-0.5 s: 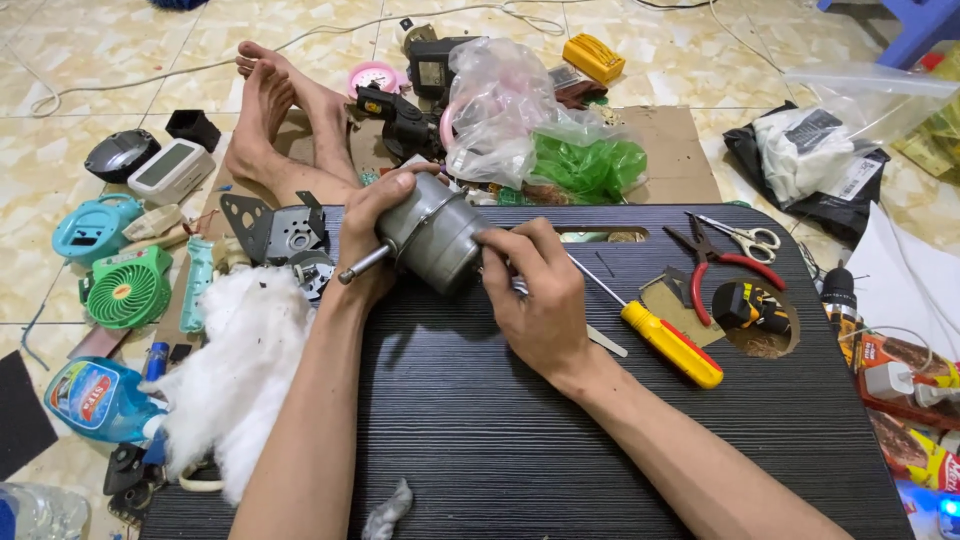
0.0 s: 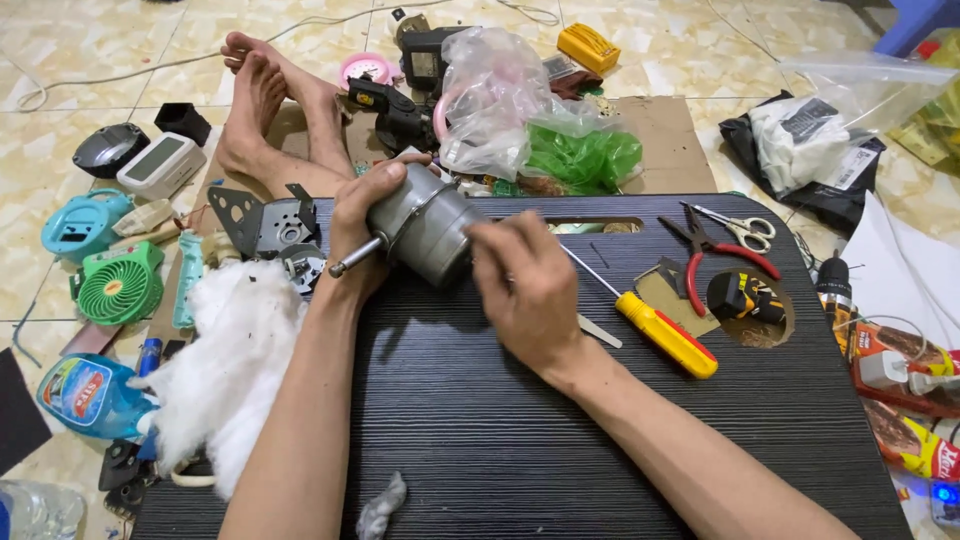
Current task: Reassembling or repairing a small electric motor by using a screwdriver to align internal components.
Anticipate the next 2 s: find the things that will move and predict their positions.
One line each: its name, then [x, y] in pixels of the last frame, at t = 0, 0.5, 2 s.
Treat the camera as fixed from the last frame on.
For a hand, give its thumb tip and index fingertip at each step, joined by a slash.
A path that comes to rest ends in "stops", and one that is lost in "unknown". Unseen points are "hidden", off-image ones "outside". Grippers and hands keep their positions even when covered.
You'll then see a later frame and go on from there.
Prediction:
left hand: [402, 171]/[430, 154] [404, 171]/[431, 150] [431, 206]/[440, 153]
right hand: [479, 241]/[466, 232] [477, 237]/[465, 230] [470, 257]/[468, 252]

